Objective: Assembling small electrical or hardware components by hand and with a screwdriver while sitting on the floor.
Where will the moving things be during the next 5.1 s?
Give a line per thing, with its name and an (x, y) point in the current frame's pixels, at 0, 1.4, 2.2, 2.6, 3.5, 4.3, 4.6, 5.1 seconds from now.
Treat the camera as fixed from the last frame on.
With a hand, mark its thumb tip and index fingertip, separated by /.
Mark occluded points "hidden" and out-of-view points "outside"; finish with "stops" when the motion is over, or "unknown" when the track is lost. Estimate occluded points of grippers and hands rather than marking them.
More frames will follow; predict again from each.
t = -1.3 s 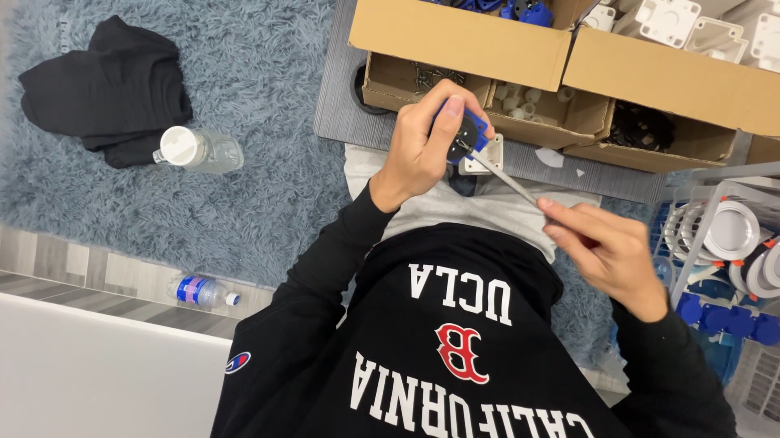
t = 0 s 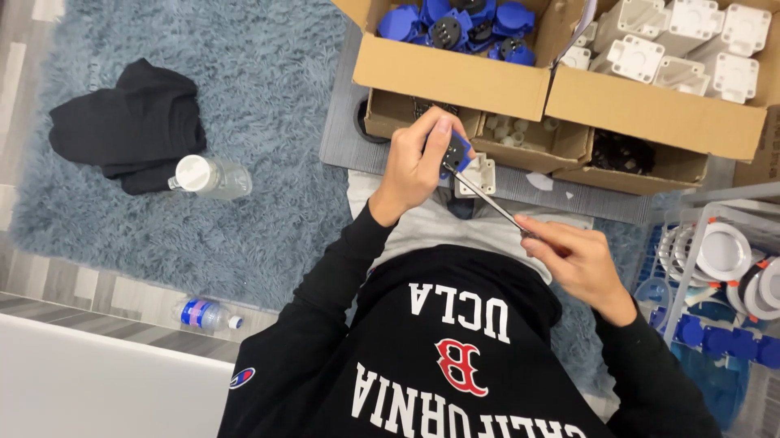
blue and black lidded socket: (455, 152) (450, 159) (487, 202) (489, 206) (483, 218) (485, 208) (500, 250) (500, 216)
orange-handled screwdriver: (520, 229) (474, 246) (430, 231) stops
left hand: (446, 119)/(466, 141) (471, 187)/(456, 127) (478, 181)/(507, 168) (473, 176)/(504, 184) (473, 185)/(502, 194) (497, 229)/(512, 188) (494, 227)/(516, 235) (487, 173)/(532, 186)
right hand: (526, 239)/(517, 221) (481, 242)/(477, 231) (464, 209)/(500, 175) (499, 240)/(501, 186) (465, 245)/(502, 190) (542, 262)/(524, 172) (556, 243)/(470, 214) (560, 211)/(538, 202)

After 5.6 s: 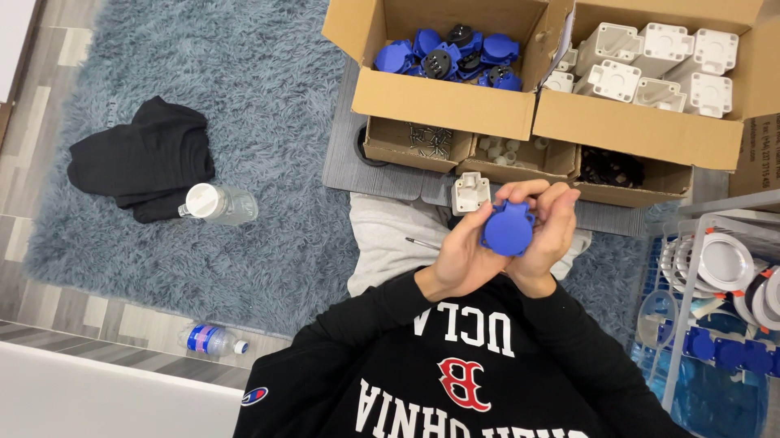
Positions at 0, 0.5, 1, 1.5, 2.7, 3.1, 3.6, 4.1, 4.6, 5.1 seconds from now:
blue and black lidded socket: (508, 230) (512, 248) (536, 246) (585, 269) (551, 262) (583, 252) (544, 241) (517, 235) (509, 225) (502, 210)
left hand: (484, 204)/(525, 191) (475, 201)/(492, 169) (485, 213)/(525, 204) (513, 243)/(498, 257) (529, 321)/(507, 277) (505, 292)/(452, 272) (484, 219)/(431, 257) (502, 246)/(462, 256) (510, 246)/(512, 209) (511, 229)/(503, 204)
right hand: (581, 194)/(545, 221) (508, 249)/(495, 190) (542, 261)/(496, 222) (586, 284)/(538, 255) (582, 265)/(522, 234) (607, 267)/(550, 233) (543, 248)/(526, 214) (542, 246)/(517, 203) (545, 244)/(521, 197) (474, 233)/(533, 184)

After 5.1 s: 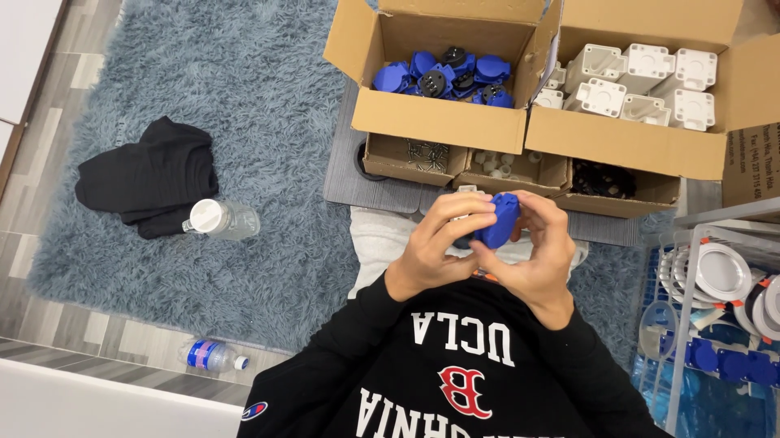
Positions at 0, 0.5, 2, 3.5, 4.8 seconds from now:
left hand: (504, 238)/(495, 214) (500, 248)/(486, 219) (498, 249)/(496, 197) (490, 246)/(493, 202) (485, 234)/(491, 206)
right hand: (469, 243)/(524, 196) (573, 220)/(539, 207) (525, 238)/(527, 187) (522, 239)/(524, 194) (512, 231)/(521, 194)

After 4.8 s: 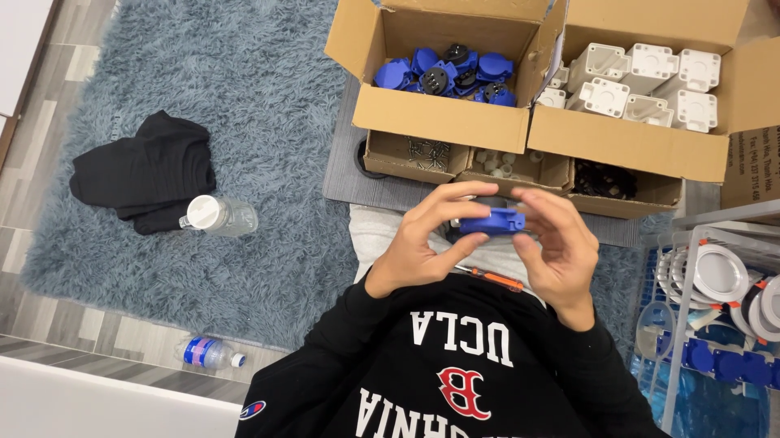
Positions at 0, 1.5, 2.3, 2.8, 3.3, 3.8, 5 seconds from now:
blue and black lidded socket: (491, 221) (492, 213) (483, 209) (480, 208) (463, 170) (430, 76) (436, 86)
white plastic housing: (456, 221) (456, 221) (456, 221) (456, 221) (456, 221) (474, 209) (465, 222)
left hand: (487, 235)/(493, 206) (492, 238)/(491, 195) (487, 231)/(480, 198) (482, 231)/(481, 178) (474, 181)/(477, 151) (440, 103)/(434, 48) (445, 234)/(448, 189)
right hand: (514, 232)/(523, 195) (517, 226)/(523, 197) (515, 222)/(516, 190) (502, 227)/(508, 190) (493, 228)/(498, 195) (474, 230)/(478, 207) (470, 248)/(473, 239)

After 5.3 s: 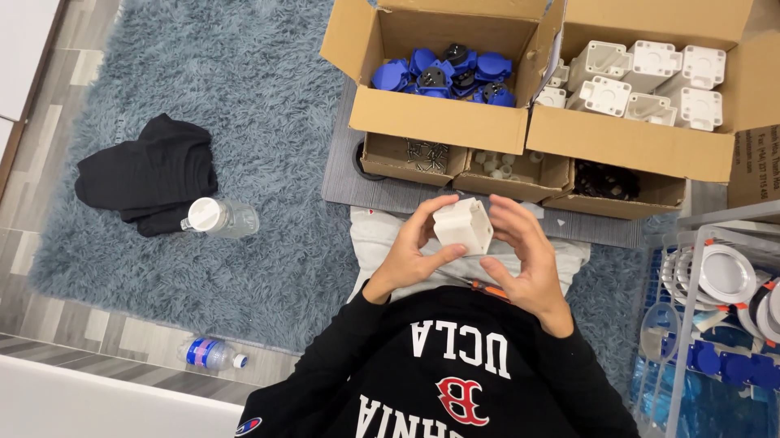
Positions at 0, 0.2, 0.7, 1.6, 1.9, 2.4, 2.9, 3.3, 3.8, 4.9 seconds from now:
white plastic housing: (463, 227) (472, 232) (478, 228) (496, 220) (483, 205) (468, 206) (474, 203) (473, 205) (462, 218) (478, 218)
small whitish sandpaper scrap: (533, 211) (533, 211) (533, 211) (533, 211) (533, 211) (524, 212) (522, 225) (498, 214) (527, 232) (529, 246)
left hand: (466, 251)/(458, 196) (477, 260)/(467, 202) (467, 255)/(464, 199) (474, 253)/(475, 201) (474, 241)/(454, 183) (466, 238)/(449, 196) (471, 240)/(462, 198) (474, 244)/(461, 200) (457, 273)/(457, 210) (489, 280)/(459, 224)
right hand: (478, 257)/(489, 210) (489, 247)/(495, 201) (482, 257)/(494, 208) (485, 256)/(495, 227) (494, 247)/(505, 220) (520, 236)/(530, 217) (525, 232)/(525, 224) (503, 220)/(503, 209) (523, 236)/(527, 225) (514, 248)/(525, 236)

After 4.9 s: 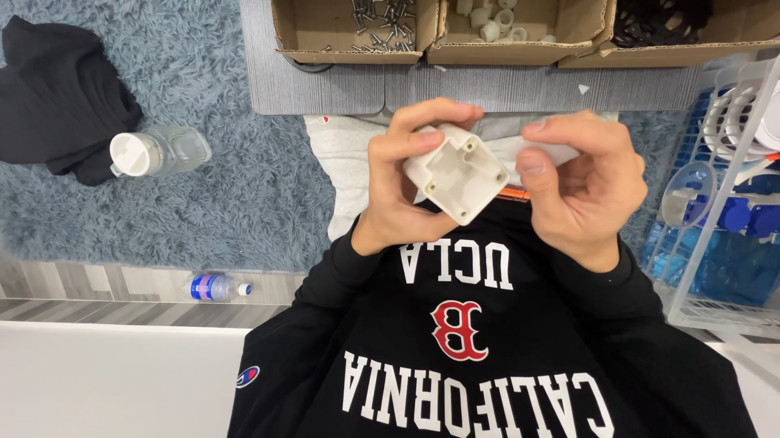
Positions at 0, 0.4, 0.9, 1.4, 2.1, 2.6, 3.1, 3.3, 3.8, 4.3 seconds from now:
white plastic housing: (458, 174) (463, 186) (467, 185) (470, 176) (469, 175) (474, 175) (473, 177) stops
small whitish sandpaper scrap: (548, 152) (561, 154) (516, 181) (482, 164) (483, 161) (485, 165) (485, 162) (484, 164) (486, 160) hidden
left hand: (487, 200)/(435, 141) (517, 189)/(449, 136) (503, 186)/(459, 149) (494, 161)/(474, 138) (493, 161)/(475, 137) (497, 145)/(486, 128) (497, 147)/(482, 128) stops
right hand: (525, 150)/(544, 131) (551, 159)/(578, 129) (514, 181)/(532, 168) (487, 167)/(494, 162) (488, 157)/(494, 155) (493, 156)/(486, 149) (493, 152)/(484, 147) stops

